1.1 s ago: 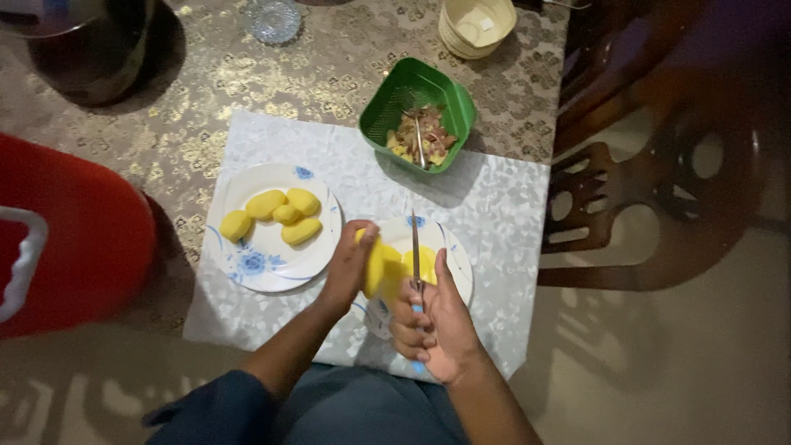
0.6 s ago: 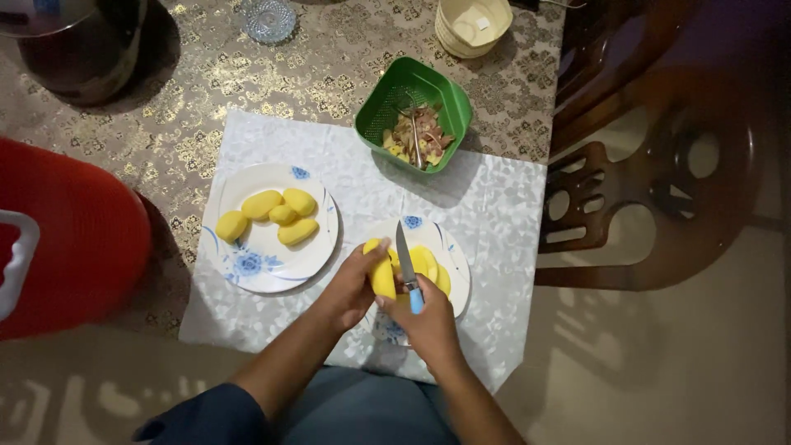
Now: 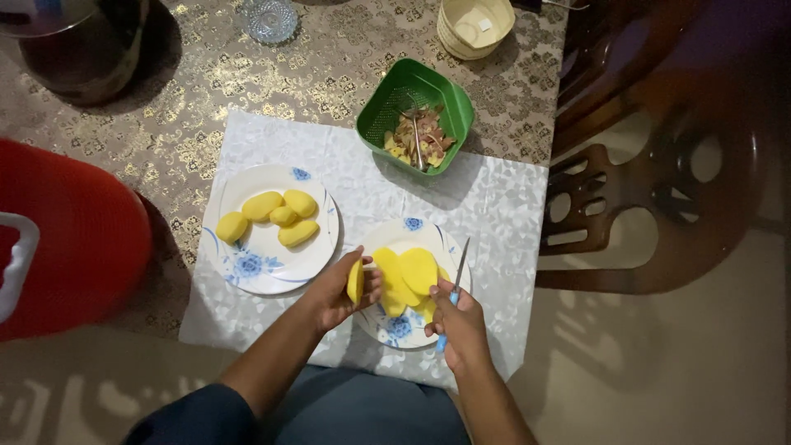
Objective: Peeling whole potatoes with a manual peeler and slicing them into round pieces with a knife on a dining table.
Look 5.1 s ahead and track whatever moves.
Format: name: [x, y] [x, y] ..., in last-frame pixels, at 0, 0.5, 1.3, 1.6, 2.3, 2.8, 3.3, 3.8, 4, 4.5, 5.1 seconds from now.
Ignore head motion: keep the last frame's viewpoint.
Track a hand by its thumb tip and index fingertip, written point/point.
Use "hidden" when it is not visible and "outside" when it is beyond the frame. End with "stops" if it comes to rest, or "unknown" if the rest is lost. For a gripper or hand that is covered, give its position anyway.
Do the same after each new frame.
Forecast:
blue-handled knife: [455, 292] [454, 284] [448, 278] [444, 272] [429, 269] [420, 264] [422, 265] [419, 269] [416, 272] [401, 287] [407, 299]
large peeled potato piece: [356, 281] [378, 273] [362, 269] [380, 263] [353, 255] [383, 276] [388, 280] [393, 276] [395, 273] [397, 261] [381, 252]
left hand: [359, 251]/[369, 262] [375, 263]/[385, 259] [360, 247]/[400, 253] [371, 249]/[391, 237] [354, 266]/[370, 221] [369, 245]/[408, 250] [380, 249]/[413, 258] [384, 240]/[422, 244] [385, 236]/[423, 242] [379, 227]/[420, 228] [335, 221]/[395, 221]
right hand: [433, 290]/[434, 283] [436, 286]/[434, 283] [433, 282]/[430, 272] [435, 281]/[430, 262] [424, 286]/[427, 263] [377, 305]/[422, 262] [381, 314]/[429, 267] [378, 306]/[428, 276] [379, 305]/[425, 271] [383, 293]/[404, 290] [409, 284]/[408, 322]

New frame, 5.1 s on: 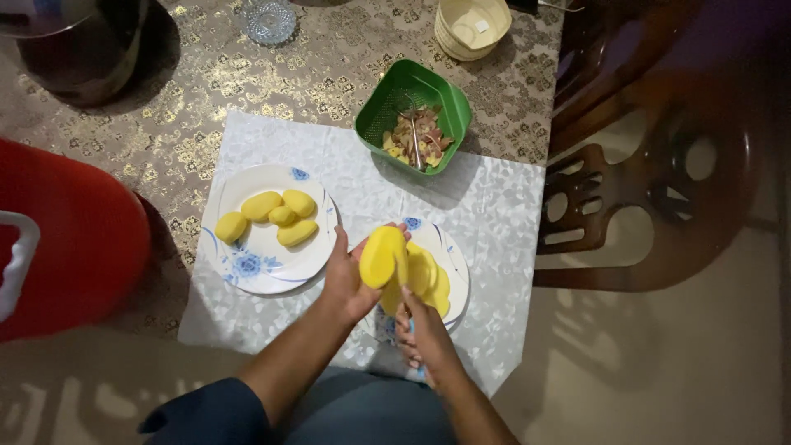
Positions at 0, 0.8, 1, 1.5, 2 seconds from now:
blue-handled knife: [407, 303] [419, 271] [422, 273] [414, 275] [410, 282]
large peeled potato piece: [381, 256] [383, 285] stops
left hand: [335, 226]/[395, 225] [373, 255]/[399, 262] [379, 256]/[406, 266] [379, 252]/[408, 262] [380, 244]/[414, 252]
right hand: [409, 288]/[407, 326] [380, 318]/[427, 278] [377, 320]/[431, 280] [381, 316]/[424, 271] [381, 312]/[420, 289]

